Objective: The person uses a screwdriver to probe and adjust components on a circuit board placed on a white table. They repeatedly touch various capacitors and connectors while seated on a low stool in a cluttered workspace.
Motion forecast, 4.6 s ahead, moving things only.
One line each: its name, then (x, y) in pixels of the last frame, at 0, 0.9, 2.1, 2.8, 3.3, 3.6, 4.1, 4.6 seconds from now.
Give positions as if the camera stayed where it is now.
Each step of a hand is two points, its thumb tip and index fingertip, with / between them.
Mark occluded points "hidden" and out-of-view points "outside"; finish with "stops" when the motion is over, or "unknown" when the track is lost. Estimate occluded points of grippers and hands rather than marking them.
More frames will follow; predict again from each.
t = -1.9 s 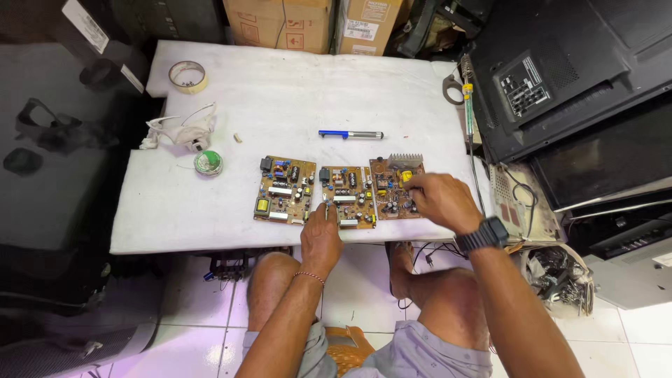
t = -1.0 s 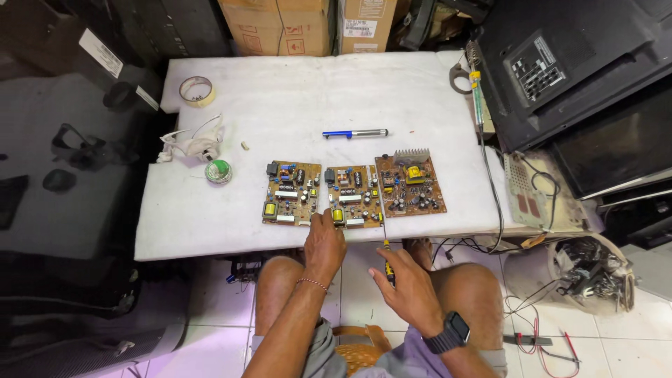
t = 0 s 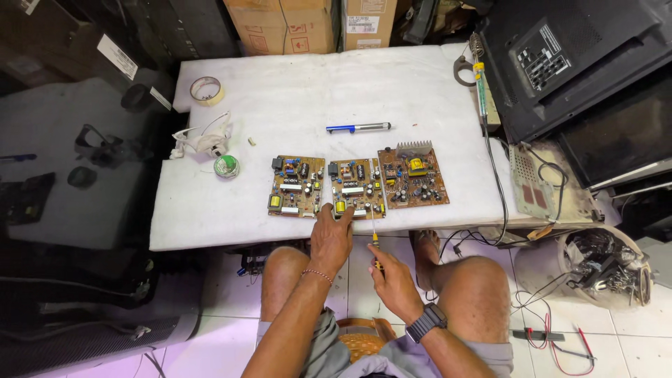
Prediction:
yellow and black screwdriver: (375, 238) (381, 244) (382, 246) (383, 234) (389, 229) (386, 223) (382, 225) (382, 226)
left hand: (347, 224)/(351, 207) (364, 222)/(377, 205) (360, 232)/(375, 205) (357, 226)/(365, 207) stops
right hand: (373, 268)/(369, 244) (378, 273)/(377, 247) (382, 276)/(376, 250) (383, 254)/(382, 245) (383, 230)/(382, 230) (390, 226)/(384, 234) (388, 229)/(382, 237) (388, 231)/(379, 243)

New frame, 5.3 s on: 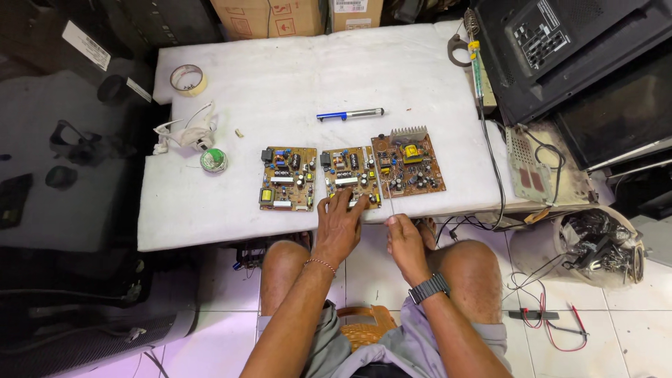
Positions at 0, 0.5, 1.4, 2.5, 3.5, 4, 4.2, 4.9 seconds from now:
yellow and black screwdriver: (393, 211) (389, 208) (384, 215) (381, 258) (365, 229) (382, 214) (386, 208) (392, 208)
left hand: (357, 218)/(366, 196) (367, 205)/(371, 200) (335, 219)/(339, 197) (297, 209)/(265, 189) (307, 213)/(281, 202) (308, 216)/(284, 204) (309, 217)/(279, 199) (305, 212)/(273, 195)
right hand: (394, 219)/(384, 228) (380, 208)/(381, 201) (375, 219)/(383, 204) (380, 263)/(377, 258) (370, 251)/(368, 225) (376, 230)/(378, 217) (378, 210)/(387, 204) (377, 217)/(378, 206)

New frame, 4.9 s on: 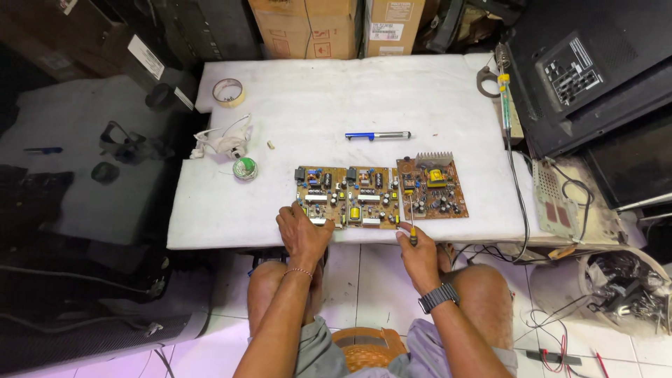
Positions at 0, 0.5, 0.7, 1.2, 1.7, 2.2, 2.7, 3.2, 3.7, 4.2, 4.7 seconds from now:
yellow and black screwdriver: (413, 228) (409, 231) (403, 236) (407, 241) (399, 249) (394, 254) (399, 250) (397, 240) (402, 252) (399, 226) (389, 208)
left hand: (326, 224)/(298, 205) (326, 224)/(302, 201) (328, 224)/(304, 203) (355, 248)/(363, 221) (364, 243)/(369, 213) (355, 251)/(363, 217) (329, 243)/(331, 215) (335, 241)/(322, 209) (328, 231)/(300, 207) (330, 230)/(315, 208) (330, 230)/(316, 209)
right hand: (398, 236)/(399, 225) (399, 237)/(401, 221) (395, 242)/(401, 221) (408, 257)/(409, 234) (395, 263)/(395, 237) (386, 274)/(392, 247) (397, 265)/(396, 245) (398, 266)/(394, 241) (405, 269)/(400, 248) (391, 232)/(396, 223) (388, 216)/(390, 212)

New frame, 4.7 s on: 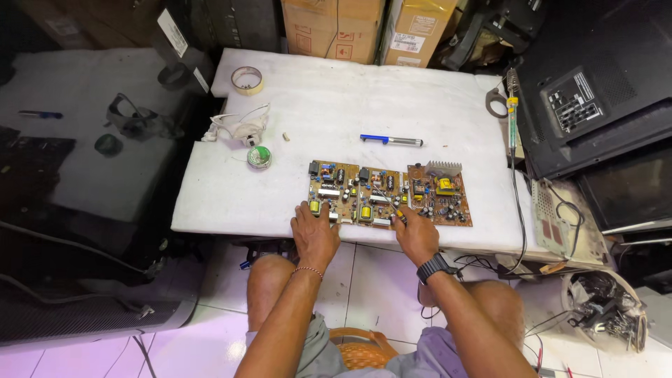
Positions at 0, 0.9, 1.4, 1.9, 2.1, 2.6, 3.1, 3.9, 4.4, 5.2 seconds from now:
yellow and black screwdriver: (397, 211) (403, 217) (404, 220) (400, 270) (400, 274) (419, 251) (411, 235) (359, 193) (352, 190) (342, 191)
left hand: (336, 227)/(325, 205) (336, 227)/(324, 206) (335, 227)/(324, 206) (332, 223)/(331, 207) (339, 225)/(345, 213) (361, 240)/(351, 204) (340, 224)/(338, 214) stops
right hand: (395, 218)/(397, 215) (401, 223)/(399, 217) (401, 225)/(398, 214) (399, 278)/(402, 274) (400, 282)/(406, 280) (417, 257)/(413, 257) (407, 234)/(406, 213) (364, 201)/(358, 192) (355, 195)/(354, 190) (346, 199)/(344, 190)

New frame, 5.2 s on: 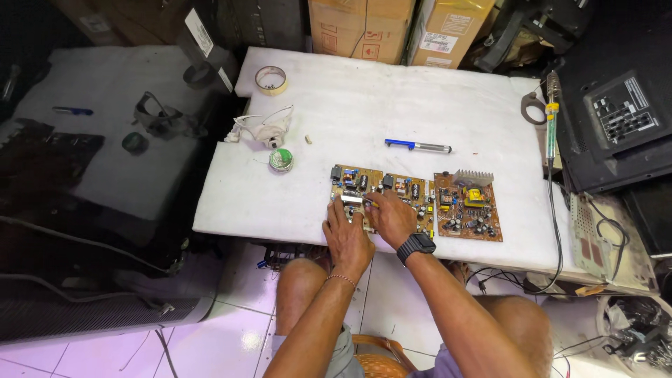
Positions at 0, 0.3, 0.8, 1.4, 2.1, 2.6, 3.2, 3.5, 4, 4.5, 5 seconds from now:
yellow and black screwdriver: (364, 200) (365, 200) (441, 252) (434, 247) (434, 248) (436, 249) (435, 247) (435, 248) (437, 248) (443, 245) (444, 244)
left hand: (365, 234)/(360, 222) (363, 234)/(361, 219) (340, 197)/(331, 179) (335, 189)/(339, 185) (367, 186)/(369, 181) (388, 200)/(389, 196) (371, 209)/(374, 203) (383, 213)/(384, 210) (387, 204)/(387, 203) (404, 184)/(401, 186) (407, 182)/(401, 183)
right hand: (369, 208)/(367, 199) (370, 207)/(367, 198) (439, 255)/(436, 241) (429, 247)/(432, 231) (429, 247)/(432, 230) (431, 246)/(432, 229) (431, 246)/(433, 229) (431, 247)/(432, 229) (433, 246)/(435, 229) (431, 243)/(443, 229) (431, 243)/(443, 230)

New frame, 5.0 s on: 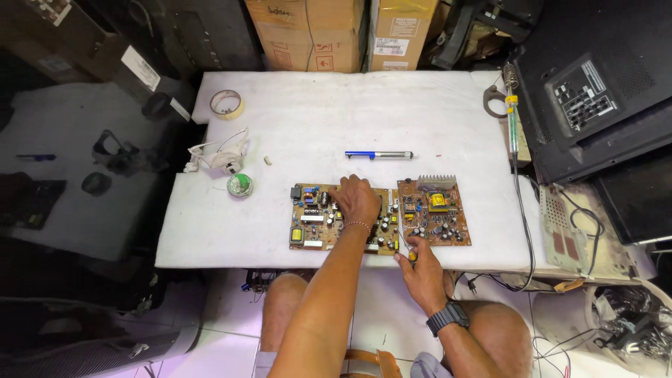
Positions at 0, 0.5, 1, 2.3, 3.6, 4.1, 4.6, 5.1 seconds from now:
left hand: (370, 192)/(366, 193) (295, 208)/(300, 201) (299, 207)/(301, 203) (316, 189)/(316, 188) (297, 225)/(296, 225) (288, 221)/(291, 218) (295, 225)/(296, 218) (294, 224)/(296, 222)

